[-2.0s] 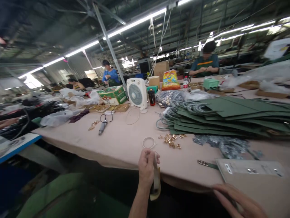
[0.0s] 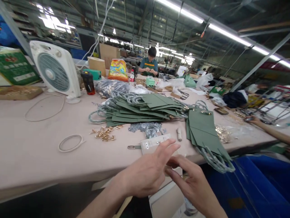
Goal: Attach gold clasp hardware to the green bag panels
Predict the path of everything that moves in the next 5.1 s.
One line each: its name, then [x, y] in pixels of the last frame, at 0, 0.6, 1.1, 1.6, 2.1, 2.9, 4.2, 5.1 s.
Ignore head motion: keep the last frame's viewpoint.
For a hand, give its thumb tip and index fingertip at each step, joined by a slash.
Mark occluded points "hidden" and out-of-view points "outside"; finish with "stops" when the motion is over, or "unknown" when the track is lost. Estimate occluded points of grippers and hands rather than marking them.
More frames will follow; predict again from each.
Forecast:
tape strip with yellow backing: [125, 206] [131, 202] [131, 198] [135, 177] [134, 176] [134, 174] [125, 194] [125, 185]
left hand: [161, 172]/[180, 145] [169, 166]/[170, 173] [165, 163]/[166, 170] [155, 153]/[153, 158] [153, 152]/[153, 158] [154, 151]/[155, 155] [147, 160]/[152, 143] [148, 156]/[148, 160]
right hand: [169, 172]/[167, 166] [172, 169]/[168, 168] [172, 168]/[168, 169] [180, 138]/[178, 139] [169, 136]/[169, 139] [167, 140]/[164, 133] [151, 156]/[148, 155] [161, 152]/[160, 154]

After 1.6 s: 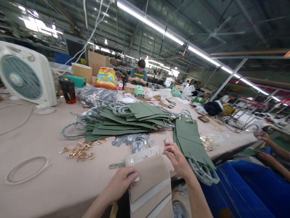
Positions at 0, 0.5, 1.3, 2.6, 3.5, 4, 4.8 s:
tape strip with yellow backing: [115, 209] [113, 208] [114, 205] outside outside outside [104, 216]
left hand: [140, 173]/[139, 179] [139, 172]/[138, 179] [139, 170]/[140, 174] [132, 182]/[138, 159] [132, 177]/[133, 181] stops
right hand: [167, 152]/[165, 153] [156, 150]/[157, 153] [154, 154]/[152, 145] [136, 176]/[133, 175] [147, 171]/[146, 174] [145, 155]/[145, 158] [144, 158]/[142, 148]

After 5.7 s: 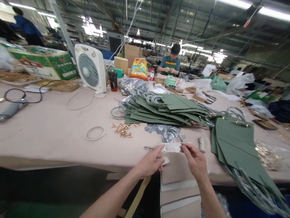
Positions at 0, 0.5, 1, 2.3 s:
left hand: [164, 161]/[166, 146] [162, 162]/[167, 151] [166, 160]/[167, 162] [166, 169]/[168, 171]
right hand: [183, 147]/[181, 144] [167, 161]/[163, 159] [169, 160]/[165, 160] [165, 147]/[164, 149]

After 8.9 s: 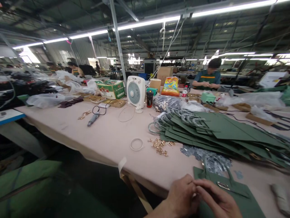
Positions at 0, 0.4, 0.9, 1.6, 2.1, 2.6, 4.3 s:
green bag panel with handles: [236, 207] [236, 207] [236, 207] outside outside outside [220, 185]
small gold clasp: hidden hidden [173, 153] [228, 176] [211, 179] [208, 178] hidden
left hand: [201, 199]/[201, 190] [150, 153]/[153, 148] [156, 155]/[157, 150] [210, 183]/[206, 175] [201, 174]/[199, 166] [201, 171]/[201, 167] [198, 168]/[197, 164]
right hand: [198, 189]/[193, 183] [175, 164]/[174, 158] [173, 155]/[170, 154] [229, 179]/[227, 175] [213, 181]/[212, 179] [209, 180]/[208, 178] [173, 146]/[170, 143]

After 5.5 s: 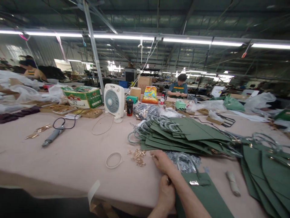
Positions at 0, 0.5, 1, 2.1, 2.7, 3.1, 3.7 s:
green bag panel with handles: [204, 201] [217, 212] outside outside outside outside outside
small gold clasp: [152, 156] [156, 163] [172, 157] [211, 186] [214, 180] [213, 180] [211, 181]
left hand: [177, 180]/[178, 181] [180, 185]/[184, 183] [182, 178]/[181, 176] [207, 179]/[208, 174] [211, 191]/[205, 174] [214, 193]/[199, 175] [214, 192]/[200, 176]
right hand: [155, 159]/[151, 159] [157, 166]/[155, 165] [174, 162]/[171, 159] [215, 191]/[209, 186] [216, 181]/[212, 180] [215, 183]/[212, 181] [214, 184]/[212, 182]

